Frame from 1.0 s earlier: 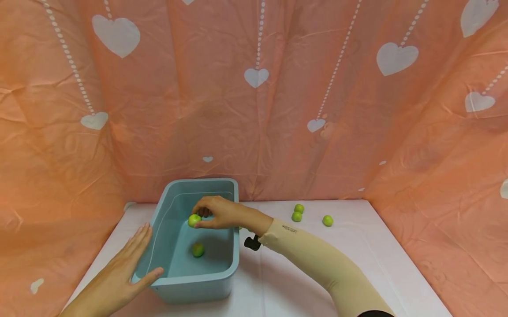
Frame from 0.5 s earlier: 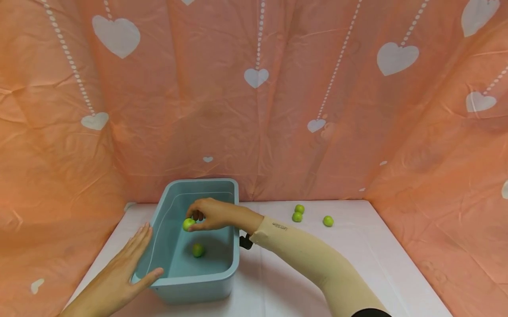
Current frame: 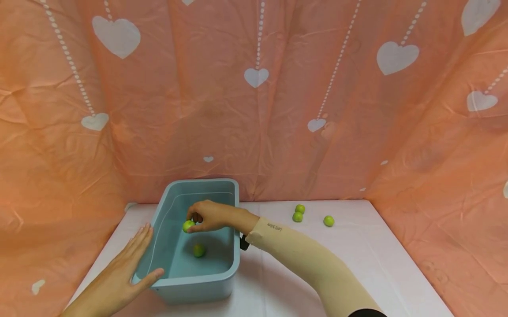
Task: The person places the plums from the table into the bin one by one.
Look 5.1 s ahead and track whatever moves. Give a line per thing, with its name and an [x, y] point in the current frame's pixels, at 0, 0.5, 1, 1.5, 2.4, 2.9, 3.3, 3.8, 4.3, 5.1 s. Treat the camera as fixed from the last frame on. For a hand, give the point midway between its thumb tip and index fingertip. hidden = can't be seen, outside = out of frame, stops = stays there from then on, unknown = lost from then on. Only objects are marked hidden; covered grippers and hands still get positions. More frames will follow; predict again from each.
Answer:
green plum: [189, 226] [190, 227] [191, 227] [195, 229] [215, 223] [228, 219] stops
right hand: [184, 228] [186, 228] [187, 228] [191, 231] [191, 220] [209, 205] [237, 198] [262, 209] [286, 213] [320, 215]

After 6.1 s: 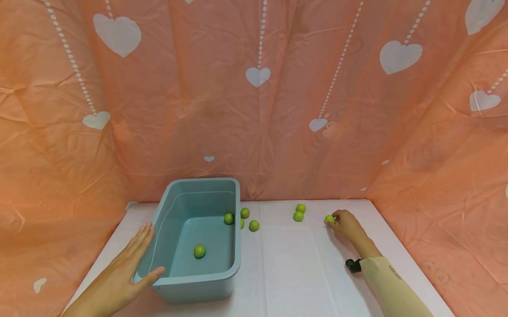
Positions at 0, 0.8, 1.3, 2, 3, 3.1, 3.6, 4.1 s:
green plum: [329, 219] [315, 214] [304, 211] [287, 210] [253, 202] [248, 201] [225, 205] [212, 211]
right hand: [327, 222] [312, 216] [302, 214] [285, 211] [252, 203] [247, 203] [225, 207] [212, 212]

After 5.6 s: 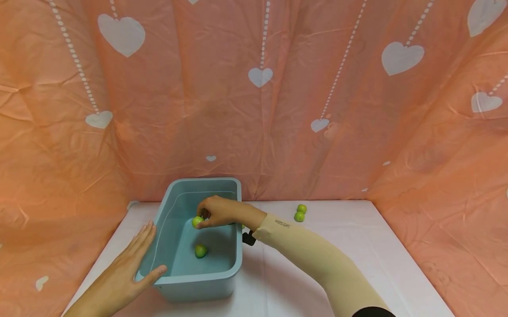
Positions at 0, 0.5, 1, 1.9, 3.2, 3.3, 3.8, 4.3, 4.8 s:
green plum: [198, 222] [195, 231] [211, 217] stops
right hand: [194, 224] [193, 232] [193, 234] [193, 217] [246, 202] [248, 204] [254, 216] [255, 225] [252, 227]

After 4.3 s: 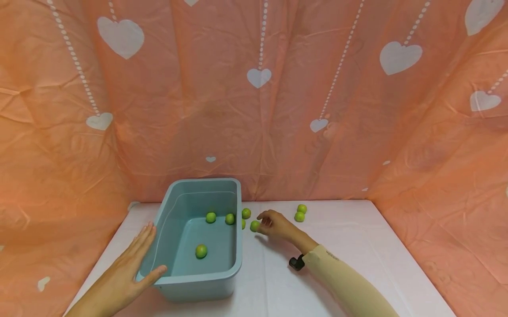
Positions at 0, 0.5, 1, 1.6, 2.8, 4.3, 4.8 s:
green plum: [255, 226] [253, 226] [253, 227] [254, 226] [253, 213] [225, 211] [210, 220]
right hand: [255, 225] [252, 227] [250, 228] [251, 228] [249, 216] [222, 213] [206, 222]

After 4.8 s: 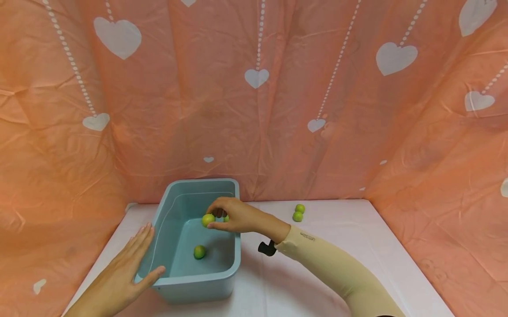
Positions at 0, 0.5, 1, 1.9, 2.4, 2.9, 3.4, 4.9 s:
green plum: [208, 220] [201, 224] [195, 224] [195, 233] [196, 237] [202, 269] [202, 269] hidden
right hand: [204, 223] [198, 226] [192, 227] [192, 236] [193, 239] [190, 235] [185, 222] [259, 201]

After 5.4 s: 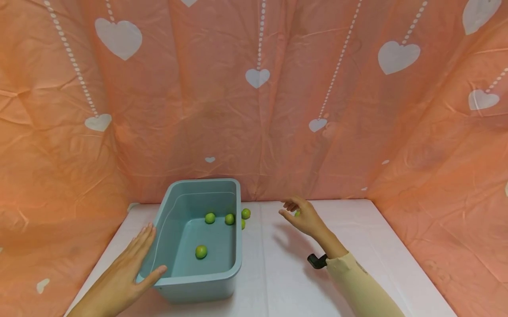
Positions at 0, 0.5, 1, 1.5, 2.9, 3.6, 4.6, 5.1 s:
green plum: [299, 216] [299, 216] [299, 216] [299, 216] [293, 219] [286, 214] [272, 208] [261, 204]
right hand: [277, 208] [289, 213] [296, 215] [297, 217] [292, 221] [284, 217] [269, 211] [258, 208]

